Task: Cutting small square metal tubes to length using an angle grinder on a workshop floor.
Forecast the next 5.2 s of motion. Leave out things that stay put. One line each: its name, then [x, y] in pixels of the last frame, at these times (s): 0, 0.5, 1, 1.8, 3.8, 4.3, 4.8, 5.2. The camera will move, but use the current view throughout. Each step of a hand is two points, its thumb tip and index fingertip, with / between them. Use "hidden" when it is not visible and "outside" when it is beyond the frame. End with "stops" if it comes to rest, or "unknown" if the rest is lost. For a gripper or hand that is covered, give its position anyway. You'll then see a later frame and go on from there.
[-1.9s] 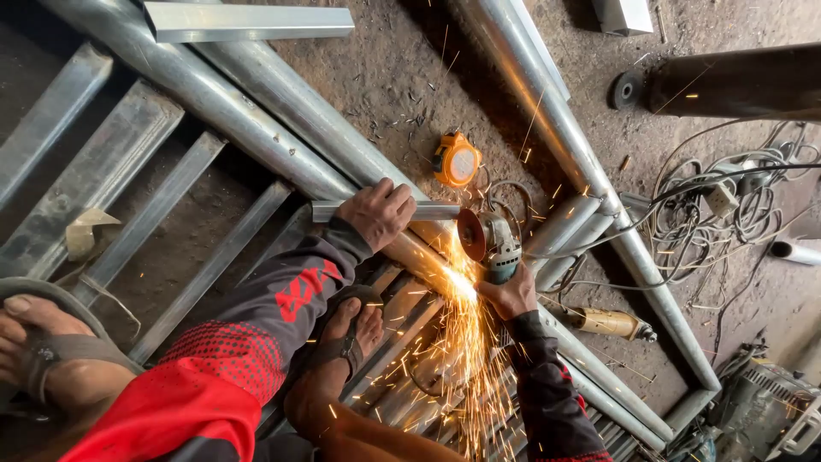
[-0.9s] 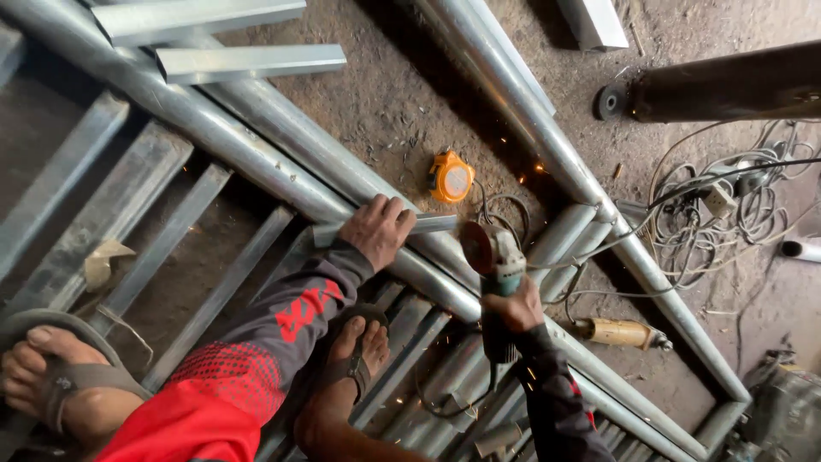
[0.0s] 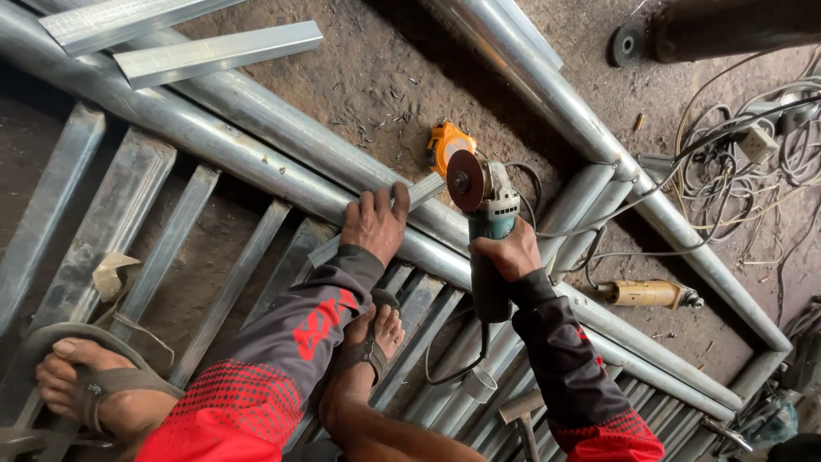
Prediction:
teal angle grinder: [493, 225] [491, 223] [496, 222] [498, 221] [484, 284] [502, 272] [500, 262] [503, 261]
short square metal tube: [377, 219] [376, 218] [377, 218] [378, 218] hidden [380, 203] [374, 209] [375, 211]
left hand: [387, 199]/[397, 179] [388, 201]/[396, 178] [397, 202]/[395, 176] [395, 205]/[395, 177] [385, 212]/[399, 208] [426, 214]/[416, 190] [408, 203]/[405, 191] [402, 204]/[406, 192]
right hand: [467, 246]/[487, 233] [468, 241]/[486, 230] [471, 240]/[489, 229] [469, 238]/[490, 227] [482, 326]/[490, 296] [478, 288]/[495, 277] [480, 281]/[497, 268] [482, 284]/[498, 265]

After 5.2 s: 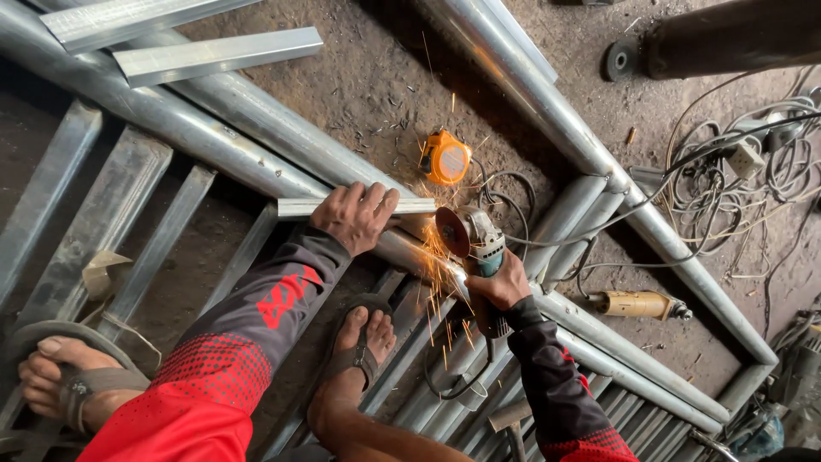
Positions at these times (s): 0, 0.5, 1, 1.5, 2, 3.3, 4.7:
right hand: [462, 283]/[479, 265] [457, 274]/[477, 258] [453, 272]/[473, 259] [450, 270]/[472, 258] [451, 271]/[472, 257] [455, 282]/[475, 266] [453, 282]/[471, 268]

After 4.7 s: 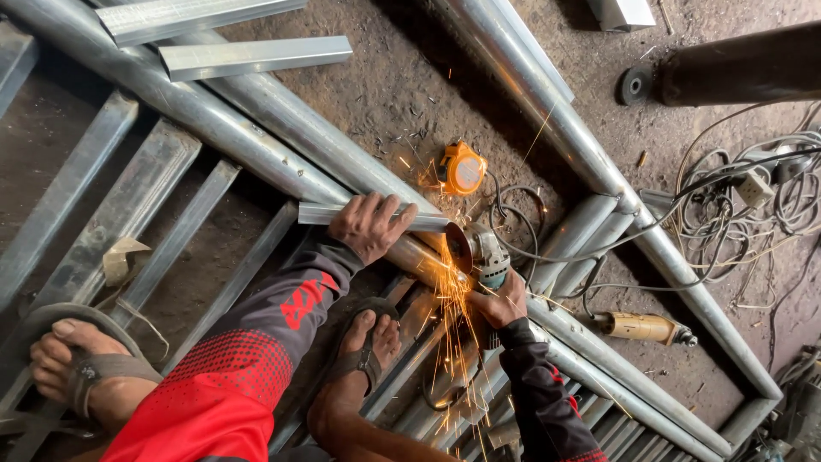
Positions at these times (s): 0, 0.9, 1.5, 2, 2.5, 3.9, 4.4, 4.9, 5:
teal angle grinder: [490, 272] [489, 273] [489, 272] [502, 303] [488, 305] [511, 279] [497, 293] [489, 273] [489, 275]
short square metal tube: [373, 218] [373, 219] [374, 217] [365, 201] [359, 213] [372, 222] [367, 214] [365, 221] [367, 222]
left hand: [402, 209]/[409, 204] [400, 209]/[412, 201] [398, 208]/[417, 199] [399, 217]/[394, 195] [394, 218]/[397, 193] [390, 232]/[397, 208] [410, 220]/[404, 202] [400, 208]/[391, 214] [399, 207]/[393, 211]
right hand: [462, 290]/[480, 277] [460, 291]/[481, 278] [469, 289]/[486, 277] [472, 312]/[497, 301] [458, 319]/[476, 295] [494, 306]/[527, 268] [473, 306]/[484, 292] [466, 293]/[485, 287] [465, 294]/[485, 287]

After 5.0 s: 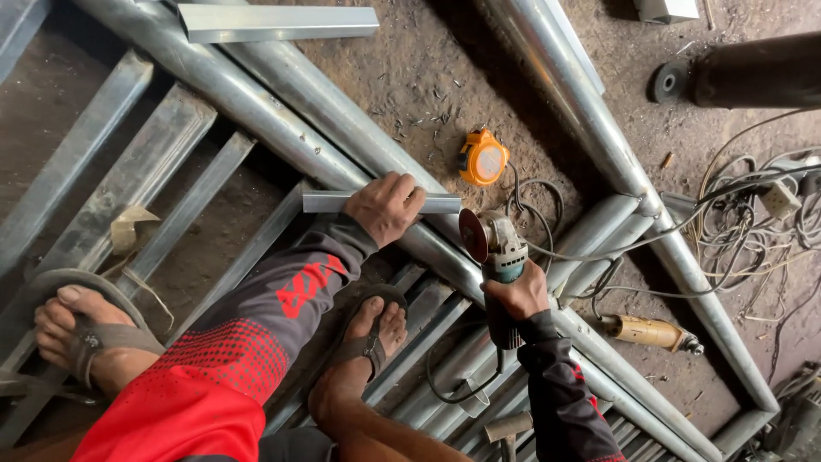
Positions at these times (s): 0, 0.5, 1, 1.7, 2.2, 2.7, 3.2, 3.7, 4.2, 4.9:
teal angle grinder: [503, 266] [507, 260] [506, 252] [502, 255] [515, 267] [505, 233] [501, 229] [505, 225] stops
left hand: [416, 190]/[410, 194] [413, 191]/[412, 194] [411, 187]/[409, 198] [410, 197]/[408, 203] [405, 198]/[421, 176] stops
right hand: [478, 283]/[498, 278] [484, 280]/[500, 272] [484, 271]/[501, 262] [481, 276]/[497, 267] [491, 274]/[505, 265] [478, 247]/[496, 243] [473, 243]/[492, 238] [474, 241]/[494, 236] [475, 241]/[498, 240] [480, 241]/[501, 238]

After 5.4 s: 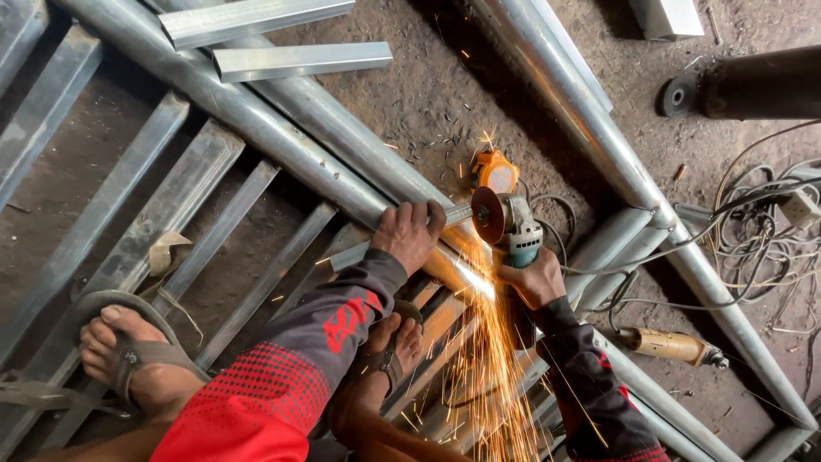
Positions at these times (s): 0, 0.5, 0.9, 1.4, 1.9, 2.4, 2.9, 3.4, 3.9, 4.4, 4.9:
teal angle grinder: [518, 250] [521, 290] [510, 288] [507, 282] [502, 280] [499, 276] [499, 277] [502, 273] [503, 267] [520, 296] [516, 315]
short square metal tube: [402, 236] [398, 232] [394, 206] [392, 208] [391, 209] [391, 208] [391, 208] [392, 208] [391, 206] [389, 176] [367, 209]
left hand: [424, 224]/[432, 201] [420, 219]/[432, 204] [428, 220]/[441, 198] [422, 219]/[439, 198] [416, 215]/[438, 201] [421, 218]/[437, 199] [417, 215]/[437, 199] [419, 213]/[439, 197] [420, 216]/[439, 196] [393, 163]/[374, 155] [404, 235]/[402, 217]
right hand: [485, 260]/[507, 259] [494, 293]/[513, 290] [481, 306]/[500, 295] [482, 299]/[501, 284] [478, 299]/[496, 284] [467, 290]/[492, 284] [469, 288]/[488, 280] [473, 284]/[493, 277] [472, 279]/[493, 273] [491, 302]/[514, 296] [483, 315]/[505, 310]

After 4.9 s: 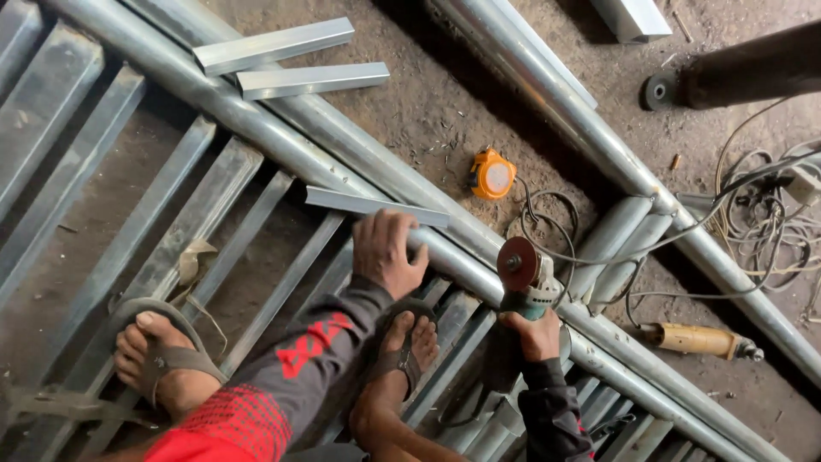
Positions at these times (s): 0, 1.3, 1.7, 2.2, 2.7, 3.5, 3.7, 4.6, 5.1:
teal angle grinder: [526, 305] [515, 260] [522, 253] [519, 244] [517, 244] [514, 252] [510, 247] [509, 240] [512, 235]
short square metal tube: [377, 208] [397, 211] [397, 208] [398, 208] [397, 209] [402, 225] stops
left hand: [412, 230]/[409, 213] [418, 196]/[418, 196] [415, 197]/[413, 203] [413, 194]/[408, 207] [411, 199]/[413, 203] [419, 208]/[426, 190] [415, 207]/[425, 189] [415, 209]/[425, 188] [420, 213]/[429, 191]
right hand: [494, 307]/[515, 303] [492, 275]/[510, 266] [496, 269]/[519, 255] [494, 257]/[514, 250] [499, 256]/[519, 249] [488, 261]/[507, 259] [487, 255]/[506, 251] [485, 253]/[503, 247] [479, 248]/[501, 247]

